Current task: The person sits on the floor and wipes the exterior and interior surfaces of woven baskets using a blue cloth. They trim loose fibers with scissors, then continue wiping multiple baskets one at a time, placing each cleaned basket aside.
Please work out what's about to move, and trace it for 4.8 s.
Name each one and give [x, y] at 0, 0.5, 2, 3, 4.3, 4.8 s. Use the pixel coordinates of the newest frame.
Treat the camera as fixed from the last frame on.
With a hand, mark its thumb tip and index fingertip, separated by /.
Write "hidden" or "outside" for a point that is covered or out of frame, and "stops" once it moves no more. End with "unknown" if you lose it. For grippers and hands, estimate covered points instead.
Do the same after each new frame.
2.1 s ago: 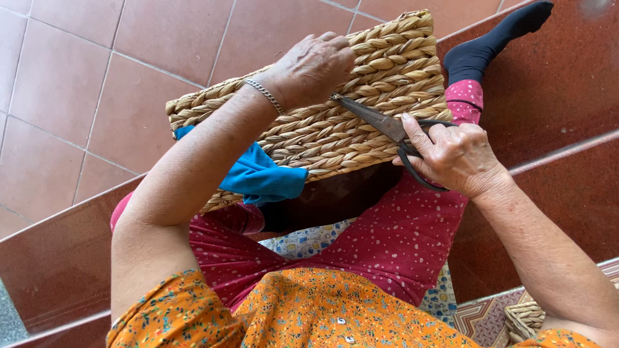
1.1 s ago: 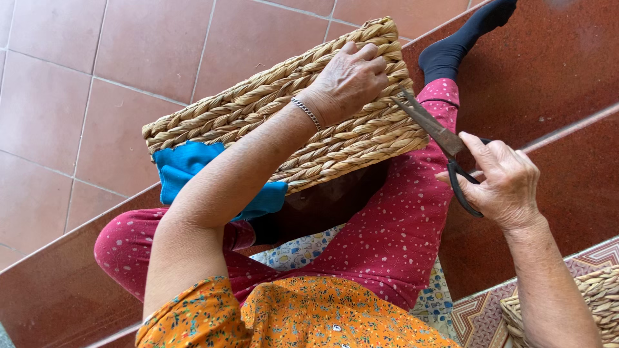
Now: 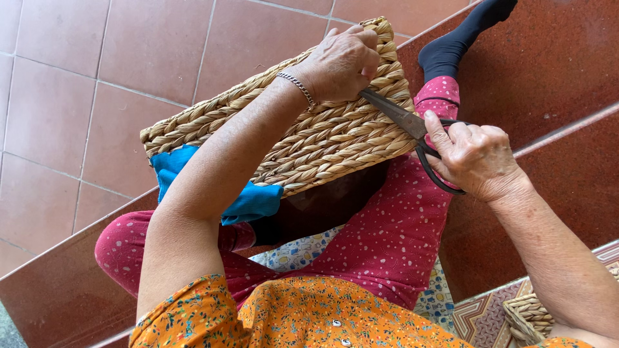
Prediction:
rectangular woven basket: [283, 118] [290, 125] [290, 125] [290, 125] [292, 98] [288, 110]
blue cloth: [234, 195] [234, 195] [217, 202] [242, 129] [174, 124] [368, 17]
black-handled scissors: [416, 130] [463, 133] [539, 238] [546, 193] stops
left hand: [362, 81]/[362, 84] [341, 31]/[338, 31] [230, 233]/[238, 182] [283, 172]/[264, 134] [219, 182]/[193, 164] [209, 174]/[185, 161]
right hand: [430, 158]/[430, 116] [447, 165]/[477, 120] [524, 249]/[542, 242] [266, 158]/[276, 109] [230, 147]/[215, 143] [387, 84]/[374, 60]

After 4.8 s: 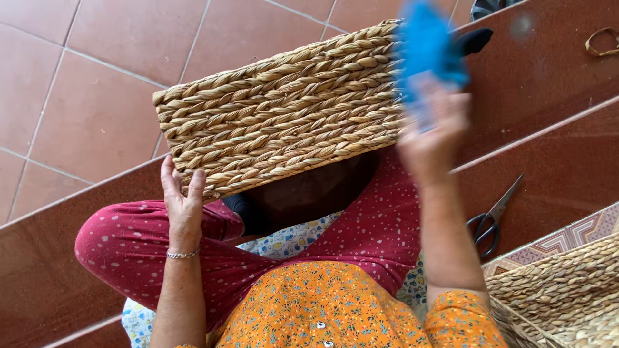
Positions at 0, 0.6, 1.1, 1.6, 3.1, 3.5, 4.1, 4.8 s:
rectangular woven basket: [288, 109] [288, 105] [316, 71] [332, 82] [279, 83] [265, 79] [280, 79] [283, 72]
blue cloth: [426, 53] [450, 84] [494, 40] [375, 77] [374, 70] [324, 22] [267, 51] [238, 60]
left hand: [205, 173]/[171, 152] [190, 161]/[174, 147] [172, 134]/[178, 125] [198, 98]/[192, 80] [177, 97]/[148, 76] [184, 94]/[165, 76] [195, 109]/[194, 98] [224, 126]/[198, 111]
right hand: [414, 113]/[411, 90] [451, 100]/[463, 79] [479, 53]/[499, 23] [363, 138]/[377, 115] [393, 60]/[389, 41] [326, 69]/[349, 23] [304, 81]/[291, 59] [283, 92]/[266, 70]

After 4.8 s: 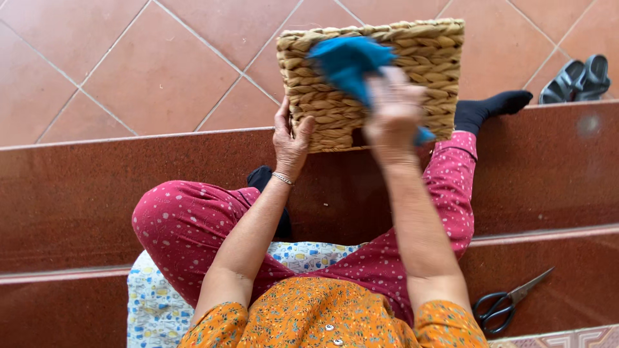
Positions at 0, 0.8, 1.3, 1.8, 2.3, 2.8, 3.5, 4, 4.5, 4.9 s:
rectangular woven basket: [368, 85] [357, 90] [370, 86] [371, 92] [346, 113] [345, 112] [339, 117] [327, 102] [333, 103] [325, 98]
blue cloth: [354, 66] [438, 60] [277, 98] [471, 93] [441, 203] [406, 122] [376, 87] [385, 18] [282, 19] [408, 70]
left hand: [309, 119]/[286, 98] [302, 121]/[289, 109] [297, 123]/[290, 108] [292, 118]/[284, 102] [271, 157]/[269, 150] [316, 210]/[285, 171] [314, 213]/[282, 174] [309, 214]/[277, 174] stops
right hand: [382, 106]/[378, 82] [435, 99]/[445, 78] [298, 119]/[294, 98] [465, 104]/[467, 91] [443, 208]/[445, 193] [391, 155]/[396, 137] [350, 131]/[350, 114] [392, 44]/[392, 23] [321, 30]/[304, 20] [405, 88]/[419, 71]

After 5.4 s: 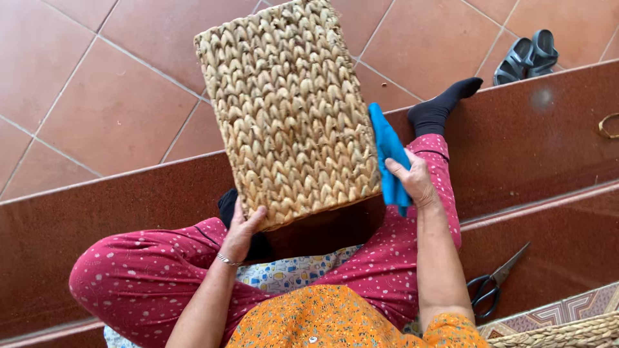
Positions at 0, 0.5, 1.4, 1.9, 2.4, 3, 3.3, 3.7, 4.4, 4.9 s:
rectangular woven basket: [288, 114] [343, 118] [295, 114] [318, 120] [315, 119] [322, 148] [332, 142] [350, 149] [340, 145] [339, 145]
blue cloth: [390, 155] [328, 182] [334, 41] [234, 196] [446, 49] [371, 135] [248, 185] [285, 223] stops
black-handled scissors: [496, 278] [496, 278] [496, 278] [496, 278] [496, 278] [496, 278] [496, 278] [496, 278] [492, 281] [472, 232]
left hand: [264, 210]/[251, 190] [242, 184]/[245, 175] [232, 183]/[211, 154] [228, 179]/[219, 146] [226, 180]/[216, 147] [203, 126]/[209, 125] [193, 118]/[213, 120] [288, 136]/[293, 131] [387, 144]/[395, 138] [381, 138]/[389, 137]
right hand: [388, 162]/[387, 154] [332, 217]/[336, 190] [360, 68]/[356, 55] [275, 197]/[262, 191] [439, 60]/[442, 49] [386, 177]/[380, 157] [252, 210]/[248, 184] [429, 220]/[435, 214] [470, 294]/[490, 294] [442, 252]/[478, 226]

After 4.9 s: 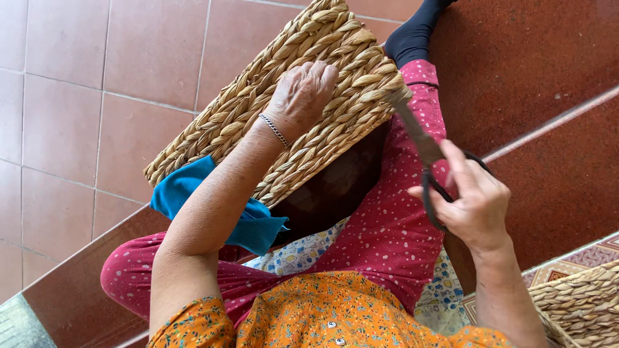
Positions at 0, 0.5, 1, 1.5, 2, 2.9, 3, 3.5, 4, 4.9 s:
rectangular woven basket: [285, 108] [283, 119] [282, 116] [282, 116] [282, 116] [256, 88] [255, 84] [246, 79] [236, 76] [234, 86]
blue cloth: [215, 205] [215, 205] [215, 205] [215, 205] [184, 192] [124, 193] [150, 161] [275, 10] outside [257, 173]
black-handled scissors: [429, 155] [386, 137] [420, 144] [520, 216] [499, 201] stops
left hand: [319, 84]/[325, 79] [324, 87]/[325, 82] [306, 68]/[307, 71] [187, 199]/[161, 166] [202, 194]/[178, 171] [189, 169]/[169, 144] [186, 169]/[163, 143] [169, 143]/[147, 109] [165, 147]/[148, 107] [161, 141]/[143, 103]
right hand: [413, 188]/[447, 145] [397, 170]/[399, 126] [420, 170]/[438, 134] [501, 231]/[523, 224] [214, 240]/[212, 193] [188, 196]/[158, 185] [206, 172]/[179, 161] [275, 46]/[285, 8] [305, 25]/outside [282, 188]/[265, 167]

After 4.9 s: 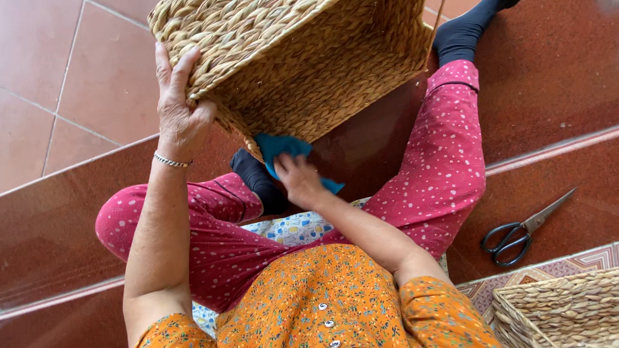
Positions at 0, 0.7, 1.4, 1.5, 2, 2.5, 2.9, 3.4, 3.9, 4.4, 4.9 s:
rectangular woven basket: [295, 58] [295, 51] [304, 52] [309, 48] [302, 55] [300, 56] [295, 53] [291, 50] [288, 39] outside outside
blue cloth: [285, 155] [287, 115] [315, 125] [302, 178] [195, 158] [337, 8] [287, 62] [484, 5] [430, 83] [412, 79] [387, 113]
left hand: [204, 102]/[197, 53] [214, 108]/[189, 63] [214, 134]/[138, 82] [217, 140]/[138, 94] [242, 160]/[195, 135] [248, 166]/[189, 148] [238, 167]/[185, 152] [232, 162]/[173, 139] [207, 139]/[137, 97] [195, 53]/[157, 20] outside
right hand: [303, 174]/[291, 149] [293, 140]/[289, 125] [318, 150]/[312, 134] [299, 174]/[293, 156] [226, 179]/[193, 170] [328, 60]/[318, 44] [332, 90]/[299, 79] [485, 17]/outside [426, 80]/[438, 50] [407, 73]/[421, 45] [387, 107]/[392, 92]

